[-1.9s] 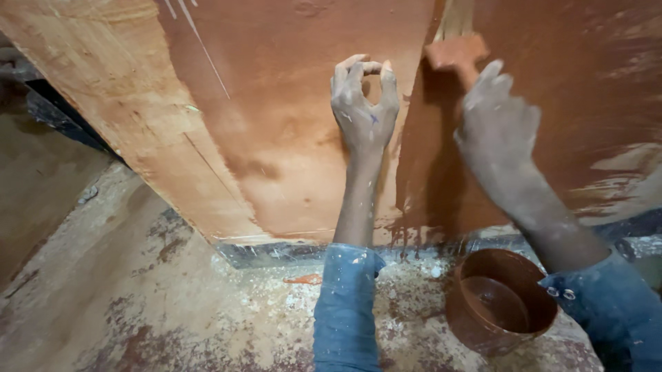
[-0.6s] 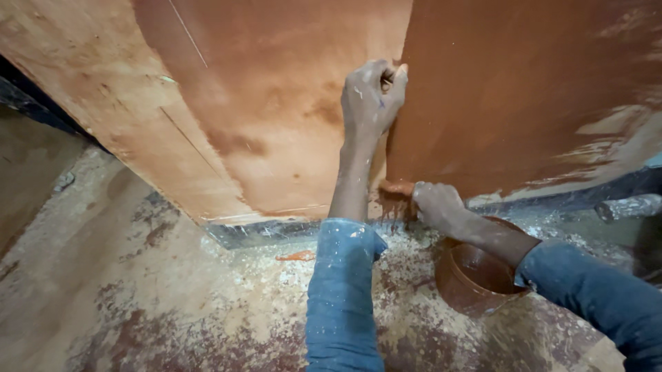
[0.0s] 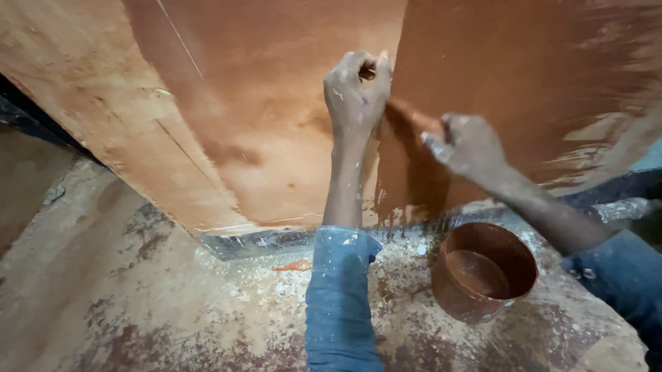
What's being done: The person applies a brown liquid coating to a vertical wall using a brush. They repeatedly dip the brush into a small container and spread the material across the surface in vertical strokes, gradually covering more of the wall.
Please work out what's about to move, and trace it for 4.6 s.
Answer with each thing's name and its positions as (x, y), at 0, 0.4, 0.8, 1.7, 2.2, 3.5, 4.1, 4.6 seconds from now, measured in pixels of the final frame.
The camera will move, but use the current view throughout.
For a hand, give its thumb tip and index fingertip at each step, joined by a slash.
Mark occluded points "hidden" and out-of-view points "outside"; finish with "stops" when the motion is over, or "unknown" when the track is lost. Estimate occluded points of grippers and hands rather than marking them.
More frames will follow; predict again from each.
orange-handled paintbrush: (414, 118) (428, 71) (390, 185) (410, 111) (399, 143) (400, 176) outside (405, 94)
left hand: (384, 54)/(377, 69) (376, 41)/(372, 59) (381, 45)/(376, 62) (380, 49)/(387, 61) (373, 42)/(373, 46) (393, 62)/(382, 76) (350, 43)/(355, 42) (359, 43)/(364, 37)
right hand: (429, 138)/(444, 142) (431, 110)/(439, 118) (399, 208)/(412, 211) (428, 133)/(446, 134) (409, 162)/(424, 164) (419, 184)/(429, 186) outside (424, 107)/(445, 110)

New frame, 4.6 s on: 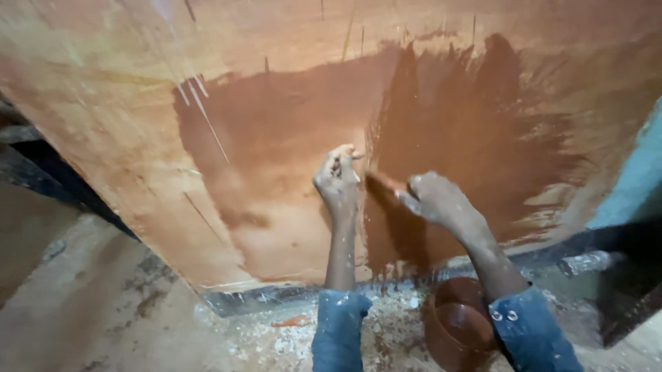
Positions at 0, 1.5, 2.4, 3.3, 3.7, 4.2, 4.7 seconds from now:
orange-handled paintbrush: (385, 183) (399, 137) (416, 139) (533, 97) (431, 126) (484, 118) (525, 100)
left hand: (349, 154)/(352, 149) (352, 149)/(345, 130) (350, 154)/(343, 137) (356, 154)/(349, 138) (355, 150)/(347, 131) (364, 154)/(352, 133) (358, 151)/(346, 133)
right hand: (399, 194)/(416, 194) (426, 159)/(426, 165) (424, 165)/(429, 168) (516, 128)/(528, 125) (434, 156)/(444, 149) (504, 154)/(515, 148) (517, 131)/(529, 129)

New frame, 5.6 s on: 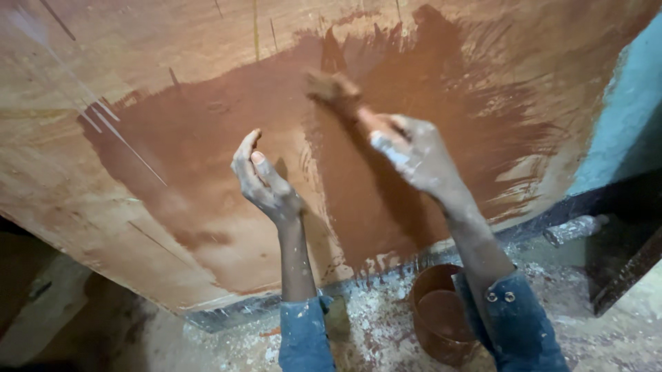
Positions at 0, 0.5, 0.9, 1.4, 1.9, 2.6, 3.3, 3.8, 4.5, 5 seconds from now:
orange-handled paintbrush: (348, 100) (539, 53) (379, 100) (321, 133) (500, 57) (306, 132) (443, 83) (311, 165) (465, 286) (441, 293)
left hand: (258, 155)/(257, 135) (263, 148)/(258, 129) (254, 148)/(250, 129) (230, 149)/(231, 124) (264, 145)/(264, 122) (248, 144)/(247, 120) (275, 141)/(269, 122) (269, 137)/(265, 120) (428, 237)/(419, 227) (477, 231)/(463, 217)
right hand: (375, 137)/(376, 119) (523, 93)/(526, 95) (382, 127)/(385, 136) (347, 156)/(346, 147) (489, 80)/(487, 89) (340, 148)/(346, 164) (425, 116)/(422, 116) (325, 187)/(332, 194) (467, 283)/(469, 281) (444, 301)/(453, 299)

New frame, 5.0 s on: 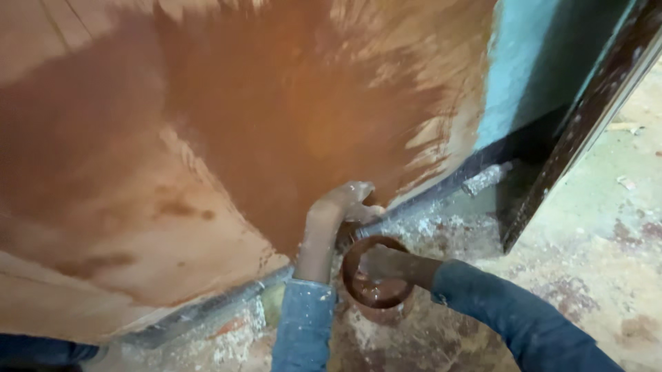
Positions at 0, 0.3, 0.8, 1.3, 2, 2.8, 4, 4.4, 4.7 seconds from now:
orange-handled paintbrush: (362, 276) (380, 256) (409, 131) outside outside (490, 84) (455, 184) (386, 226) (411, 168)
left hand: (377, 215)/(366, 201) (386, 144)/(369, 116) (305, 74)/(282, 48) (316, 51)/(293, 22) (343, 42)/(329, 15) (422, 62)/(414, 36) (411, 72)/(416, 53) (391, 76)/(389, 52) (380, 76)/(376, 50)
right hand: (365, 284)/(374, 280) (387, 257)/(389, 249) (447, 138)/(455, 117) (434, 19)/(432, 26) outside (498, 116)/(505, 104) (452, 196)/(457, 201) (403, 236)/(397, 222) (434, 175)/(431, 169)

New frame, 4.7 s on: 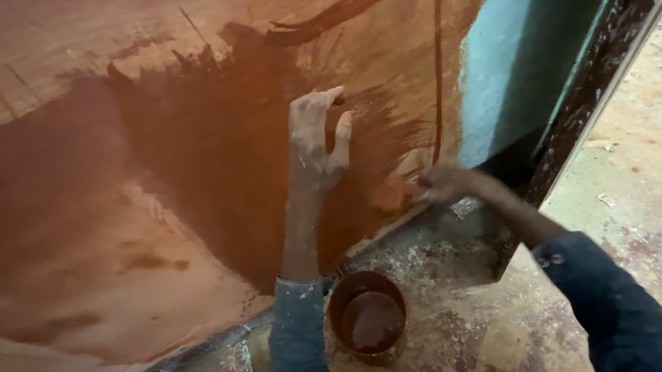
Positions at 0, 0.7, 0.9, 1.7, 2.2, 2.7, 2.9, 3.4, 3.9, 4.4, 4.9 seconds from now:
orange-handled paintbrush: (393, 193) (356, 79) (442, 27) (346, 85) (490, 1) (362, 67) (321, 94) (422, 30) (389, 44) (354, 74) (444, 5)
left hand: (344, 117)/(337, 91) (319, 116)/(300, 86) (318, 119)/(298, 88) (321, 91)/(305, 53) (318, 94)/(301, 56) (305, 91)/(280, 50) (277, 93)/(248, 53) (276, 96)/(250, 58) (267, 95)/(242, 59) (248, 89)/(225, 52) (277, 85)/(254, 43)
right hand: (416, 201)/(414, 193) (381, 105)/(404, 110) (412, 74)/(428, 79) (377, 122)/(376, 91) (478, 39)/(489, 46) (372, 95)/(386, 90) (346, 123)/(354, 111) (439, 49)/(441, 77) (399, 72)/(394, 59) (378, 88)/(378, 96) (450, 52)/(447, 46)

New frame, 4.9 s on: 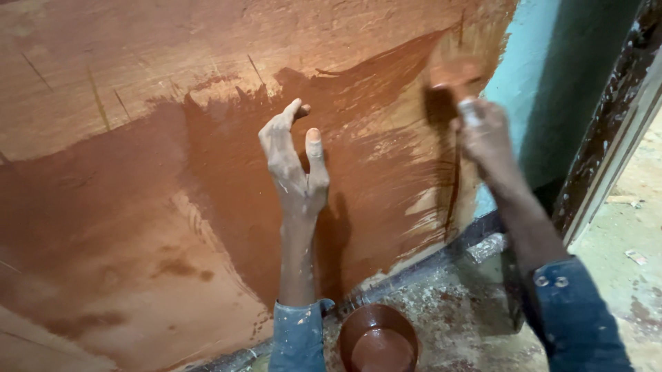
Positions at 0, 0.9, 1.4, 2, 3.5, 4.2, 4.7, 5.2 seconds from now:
orange-handled paintbrush: (455, 74) (497, 74) (365, 154) (449, 92) (403, 139) (428, 121) (437, 106) (384, 221)
left hand: (311, 132)/(297, 101) (323, 133)/(305, 100) (327, 135)/(306, 100) (322, 136)/(302, 105) (346, 148)/(322, 114) (344, 160)/(325, 126) (345, 155)/(332, 124) (346, 152)/(330, 120)
right hand: (461, 112)/(458, 106) (506, 93)/(494, 120) (379, 176)/(388, 190) (452, 117)/(448, 129) (421, 161)/(412, 150) (444, 134)/(449, 138) (445, 137)/(451, 133) (392, 224)/(397, 242)

